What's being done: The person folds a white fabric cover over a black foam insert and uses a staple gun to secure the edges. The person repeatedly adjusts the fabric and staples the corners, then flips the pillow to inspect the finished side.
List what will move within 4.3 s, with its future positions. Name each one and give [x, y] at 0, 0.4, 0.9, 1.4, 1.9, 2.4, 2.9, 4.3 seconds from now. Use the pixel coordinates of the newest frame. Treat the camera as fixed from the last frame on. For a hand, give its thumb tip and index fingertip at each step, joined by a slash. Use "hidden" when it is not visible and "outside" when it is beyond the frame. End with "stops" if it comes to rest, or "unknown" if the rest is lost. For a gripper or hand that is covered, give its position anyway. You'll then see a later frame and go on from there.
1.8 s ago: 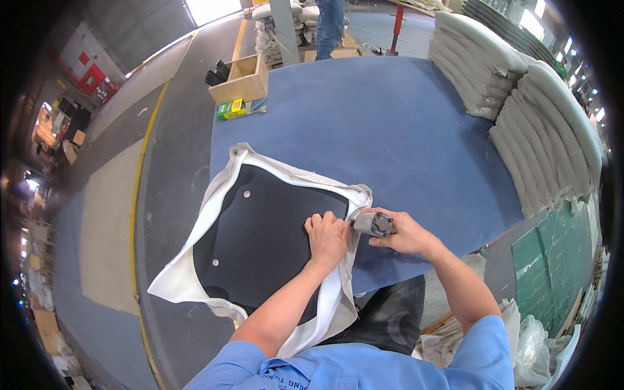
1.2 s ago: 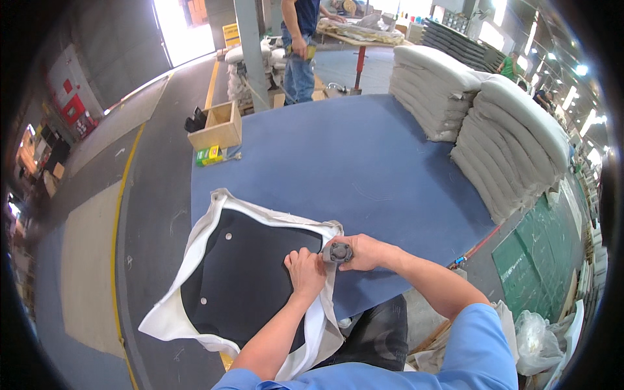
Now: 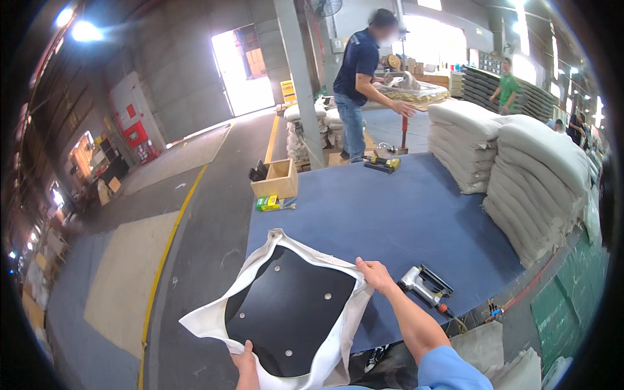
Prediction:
white fabric-covered cushion with black base: [281, 310] [320, 283] [304, 311] [302, 279] [285, 299] [282, 292] [274, 293] [257, 310]
left hand: [247, 338]/[228, 339] [269, 305]/[268, 301] [267, 281]/[279, 231] [250, 272]/[286, 239] [267, 359]/[225, 329] [232, 370]/[201, 356] [227, 365]/[199, 345] [232, 350]/[177, 313]
right hand: [357, 258]/[358, 268] [464, 273]/[390, 240] [383, 260]/[337, 190] [329, 322]/[352, 230] [365, 225]/[364, 188] [348, 183]/[326, 190] [358, 214]/[340, 218] outside

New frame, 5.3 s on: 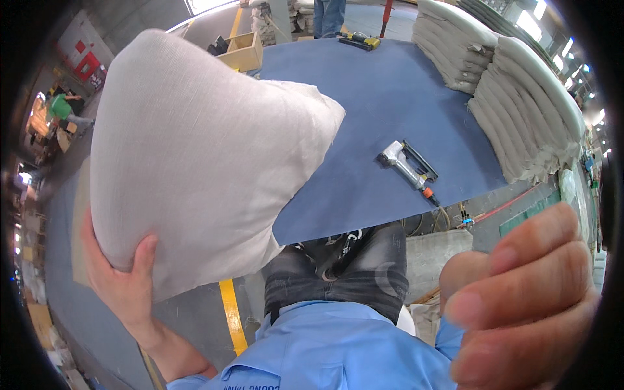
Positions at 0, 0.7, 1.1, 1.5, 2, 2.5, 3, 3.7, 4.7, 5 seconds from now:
white fabric-covered cushion with black base: [200, 166] [166, 228] [164, 234] [120, 203] [186, 9] outside outside outside [470, 11] [470, 11]
left hand: [149, 232]/[95, 206] [140, 324]/[120, 280] [129, 297]/[114, 266] [87, 342]/[64, 301] [101, 243]/[105, 182] outside [365, 137]/[352, 124] [303, 184]/[288, 177] [299, 181]/[294, 167] [295, 169]/[290, 157]
right hand: [454, 338]/outside [266, 285]/[267, 293] [231, 299]/[233, 326] [239, 288]/[225, 296] [282, 179]/[270, 144] [426, 49]/[412, 48] outside/[497, 2] [479, 38]/[490, 47] [420, 250]/[428, 243] [413, 271]/[419, 265]

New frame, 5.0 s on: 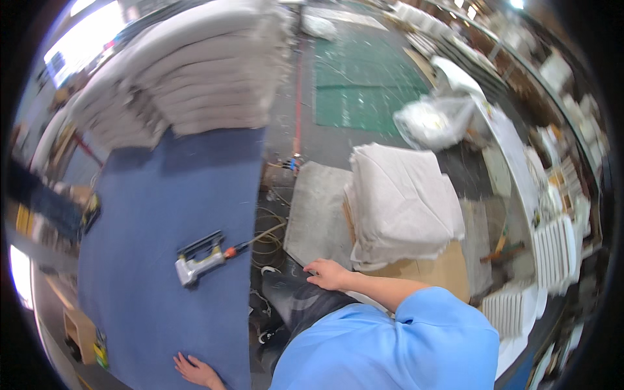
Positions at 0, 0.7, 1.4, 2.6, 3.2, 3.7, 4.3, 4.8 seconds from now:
silver pneumatic staple gun: [202, 260] [202, 260] [202, 260] [202, 260] [202, 260] [202, 246] [208, 222] [208, 222]
white fabric-covered cushion with black base: [402, 200] [409, 193] [410, 188] [275, 235] outside outside outside outside
left hand: [188, 355]/[177, 353] [186, 339]/[175, 332] [202, 368]/[190, 364] [322, 303]/[325, 295] outside outside outside unknown
right hand: [308, 280]/[304, 268] [407, 232]/[398, 239] [421, 218]/[414, 218] [381, 176]/[359, 182] [180, 260]/[183, 263] [211, 257]/[207, 246] [169, 303]/[150, 289] [137, 282]/[136, 266]

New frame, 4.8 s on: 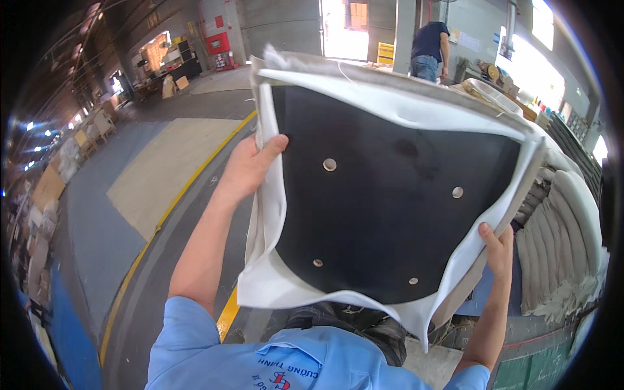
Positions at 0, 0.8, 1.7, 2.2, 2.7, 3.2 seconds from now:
white fabric-covered cushion with black base: [385, 195] [377, 257] [376, 251] [376, 255] [370, 247] [379, 254]
left hand: [286, 138]/[282, 150] [317, 237]/[319, 240] [287, 290]/[294, 288] [272, 305]/[277, 304] [314, 210]/[311, 205] [338, 194]/[335, 196]
right hand: [480, 224]/[480, 221] [448, 272]/[445, 274] [450, 308]/[445, 303] [444, 342]/[443, 339] [427, 227]/[427, 225] [346, 188]/[346, 185]

